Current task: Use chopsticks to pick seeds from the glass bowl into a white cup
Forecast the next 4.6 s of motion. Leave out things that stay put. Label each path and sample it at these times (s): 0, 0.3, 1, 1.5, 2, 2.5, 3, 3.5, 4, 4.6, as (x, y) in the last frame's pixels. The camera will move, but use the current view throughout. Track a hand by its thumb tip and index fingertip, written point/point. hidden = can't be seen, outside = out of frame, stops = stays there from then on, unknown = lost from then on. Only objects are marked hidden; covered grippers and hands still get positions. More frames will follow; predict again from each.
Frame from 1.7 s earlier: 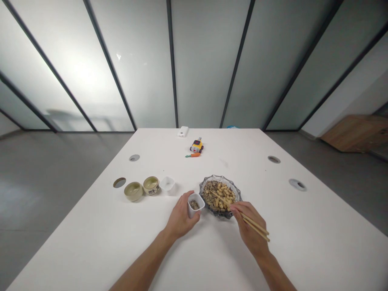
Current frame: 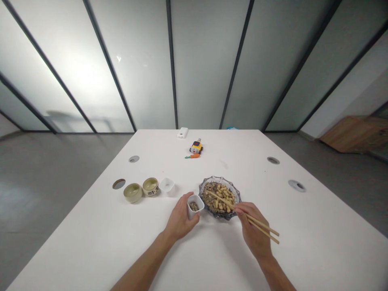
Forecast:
right hand: (236, 208)/(232, 208) (231, 208)/(228, 210) (236, 207)/(233, 206) (238, 206)/(233, 206) (238, 206)/(233, 205) (240, 205)/(234, 206) (236, 206)/(232, 204) (239, 204)/(234, 204) (240, 204)/(235, 203) (232, 201)/(227, 200)

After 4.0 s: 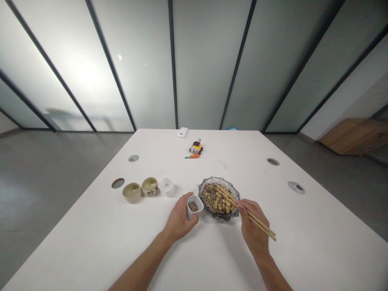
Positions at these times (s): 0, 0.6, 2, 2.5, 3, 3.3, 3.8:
pair of wooden chopsticks: (246, 212) (238, 209) (238, 211) (235, 211) (235, 211) (237, 211) (244, 213)
right hand: (240, 205)/(235, 204) (231, 202)/(226, 201) (232, 206)/(228, 207) (229, 206)/(225, 207) (228, 207)/(224, 207) (231, 206)/(227, 206) (241, 207)/(235, 210)

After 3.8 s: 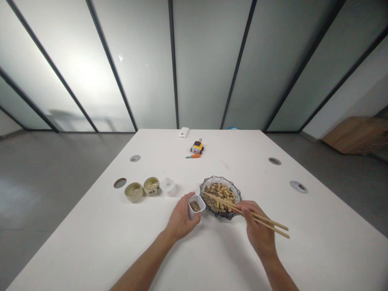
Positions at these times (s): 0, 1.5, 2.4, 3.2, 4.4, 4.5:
pair of wooden chopsticks: (246, 213) (236, 208) (240, 209) (237, 208) stops
right hand: (243, 206)/(237, 209) (231, 203)/(228, 204) (235, 203)/(230, 203) (231, 204)/(227, 206) stops

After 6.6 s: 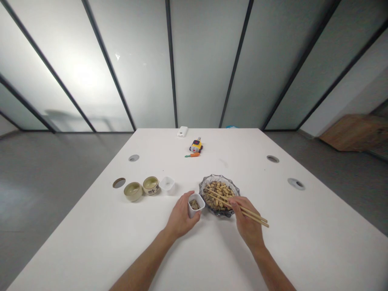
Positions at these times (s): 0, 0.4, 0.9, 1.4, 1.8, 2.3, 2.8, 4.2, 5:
right hand: (232, 201)/(228, 202) (235, 201)/(229, 202) (238, 199)/(231, 202) (231, 201)/(228, 202) (239, 202)/(232, 204) (230, 204)/(226, 206) (241, 203)/(233, 207) (231, 204)/(228, 205) (239, 203)/(234, 207)

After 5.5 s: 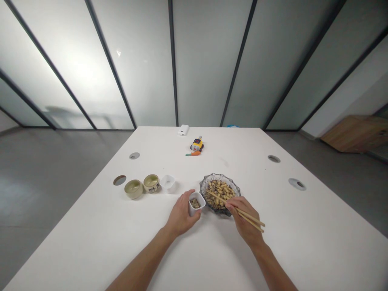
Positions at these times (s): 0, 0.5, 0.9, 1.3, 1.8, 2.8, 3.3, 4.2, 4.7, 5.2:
pair of wooden chopsticks: (236, 209) (245, 209) (238, 209) (240, 205) (244, 205) (245, 210) stops
right hand: (227, 204)/(225, 206) (242, 201)/(236, 206) (229, 203)/(226, 204) (233, 200)/(229, 200) (240, 198)/(234, 201) (238, 203)/(232, 205) (244, 201)/(236, 204) (242, 204)/(234, 207) stops

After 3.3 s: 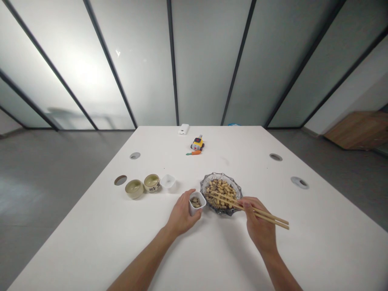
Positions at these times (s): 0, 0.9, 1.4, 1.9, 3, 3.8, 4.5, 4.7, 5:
pair of wooden chopsticks: (249, 209) (246, 209) (247, 208) (248, 209) (248, 209) (243, 208) (246, 210) (240, 209) (243, 209)
right hand: (245, 200)/(237, 203) (243, 203)/(235, 206) (240, 200)/(234, 204) (241, 202)/(235, 204) (243, 202)/(235, 205) (236, 201)/(231, 203) (238, 203)/(233, 204) (233, 204)/(228, 205) (237, 202)/(232, 205)

